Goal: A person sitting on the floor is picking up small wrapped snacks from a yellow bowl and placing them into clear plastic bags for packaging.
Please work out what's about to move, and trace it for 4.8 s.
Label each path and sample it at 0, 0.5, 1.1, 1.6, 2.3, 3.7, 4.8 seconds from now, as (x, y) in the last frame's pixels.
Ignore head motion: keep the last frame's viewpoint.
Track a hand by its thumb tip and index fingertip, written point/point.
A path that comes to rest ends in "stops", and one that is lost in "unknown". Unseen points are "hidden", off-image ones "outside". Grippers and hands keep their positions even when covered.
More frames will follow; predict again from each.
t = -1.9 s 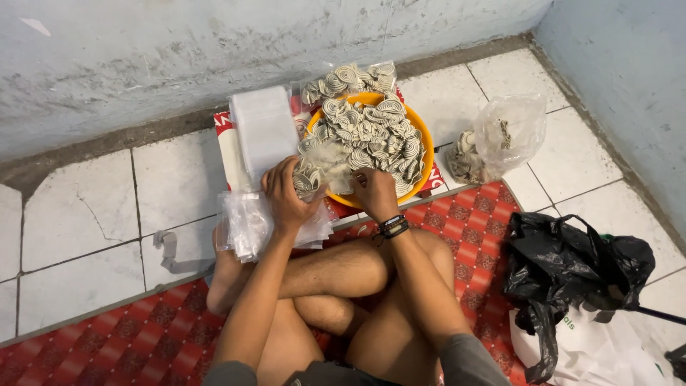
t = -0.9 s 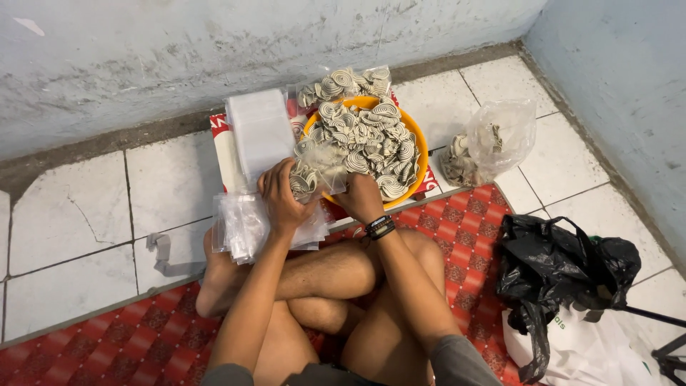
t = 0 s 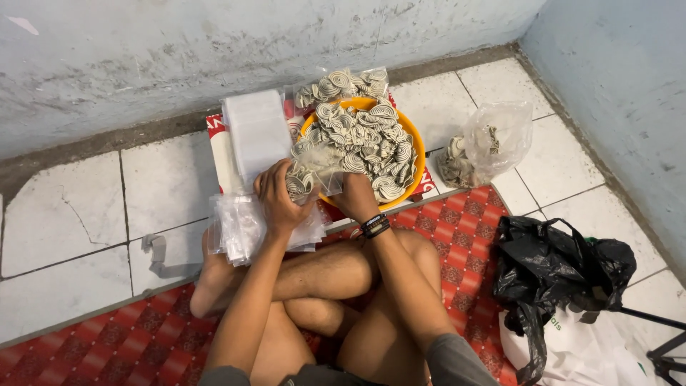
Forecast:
right hand: (330, 188)/(336, 191) (317, 185)/(325, 181) (323, 187)/(328, 184) (332, 181)/(338, 179) (352, 170)/(352, 164) (350, 164)/(354, 159) (350, 171)/(354, 164)

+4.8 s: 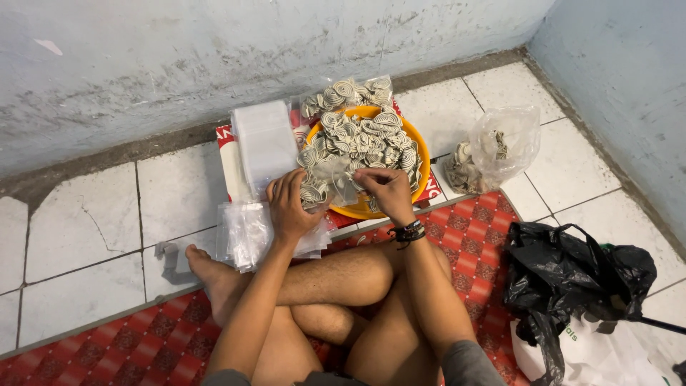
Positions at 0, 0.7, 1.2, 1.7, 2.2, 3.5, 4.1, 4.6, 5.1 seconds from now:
right hand: (355, 179)/(359, 172) (356, 174)/(358, 160) (358, 172)/(357, 156) (359, 169)/(352, 161) (353, 175)/(342, 169) (349, 199)/(354, 190) (348, 201)/(352, 189) (337, 203)/(347, 190) (334, 200)/(341, 193)

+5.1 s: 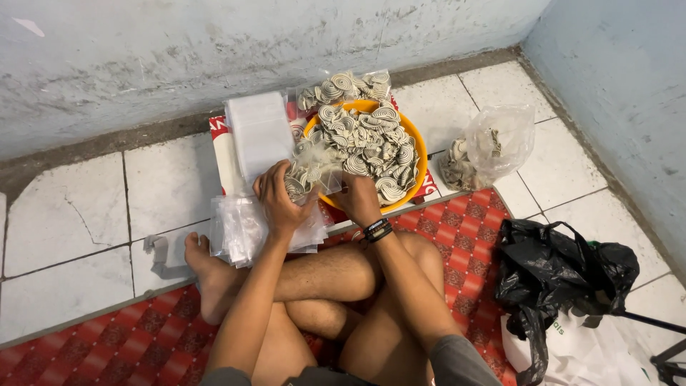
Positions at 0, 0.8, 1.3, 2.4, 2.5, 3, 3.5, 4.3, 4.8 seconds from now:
spiral snack piece: hidden hidden hidden (352, 169) (354, 168) (359, 166) (357, 165) (343, 169) (328, 177)
right hand: (329, 193)/(336, 186) (347, 182)/(348, 178) (350, 194)/(348, 189) (346, 188)/(351, 183) (348, 187)/(353, 184) (370, 167)/(377, 166) (368, 166)/(375, 164) (352, 164)/(352, 158) (342, 176)/(338, 169)

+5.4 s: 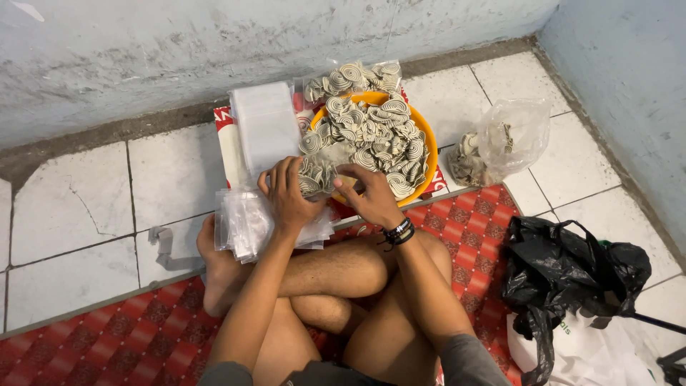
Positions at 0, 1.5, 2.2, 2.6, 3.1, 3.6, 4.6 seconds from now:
left hand: (334, 183)/(303, 157) (338, 185)/(304, 157) (343, 193)/(304, 159) stops
right hand: (338, 182)/(340, 172) (348, 176)/(335, 175) (379, 173)/(386, 151) (378, 165)/(382, 149) (373, 172)/(379, 143) (378, 171)/(378, 157) (383, 172)/(384, 161)

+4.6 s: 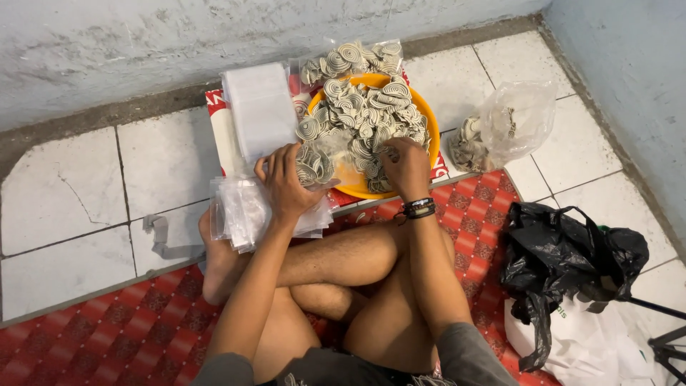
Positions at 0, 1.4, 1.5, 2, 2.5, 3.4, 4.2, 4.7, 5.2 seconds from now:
spiral snack piece: hidden hidden hidden hidden (382, 134) (360, 145) (341, 154) (329, 162) hidden
right hand: (381, 155)/(383, 144) (376, 150)/(380, 133) (376, 150)/(381, 134) (380, 146)/(384, 139) (384, 141)/(390, 134) (359, 152)/(369, 142) (356, 152)/(344, 155) (358, 157)/(336, 157) (348, 164)/(342, 180)

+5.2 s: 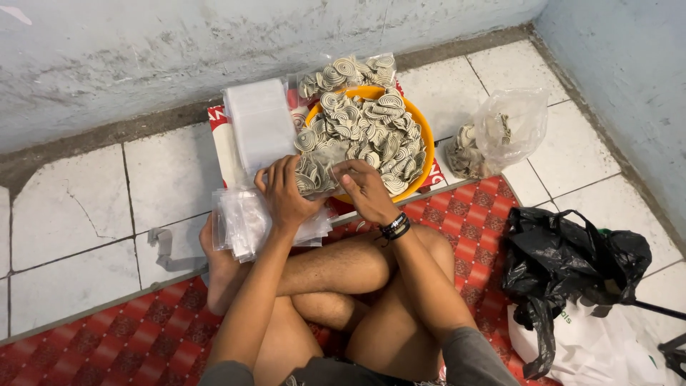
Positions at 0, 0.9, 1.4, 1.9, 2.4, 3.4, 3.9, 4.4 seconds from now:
right hand: (344, 174)/(340, 190) (380, 157)/(352, 154) (361, 175)/(368, 152) (366, 166)/(366, 155) (357, 187)/(352, 174) (356, 164)/(355, 157) (370, 148)/(379, 140) (376, 144)/(382, 132)

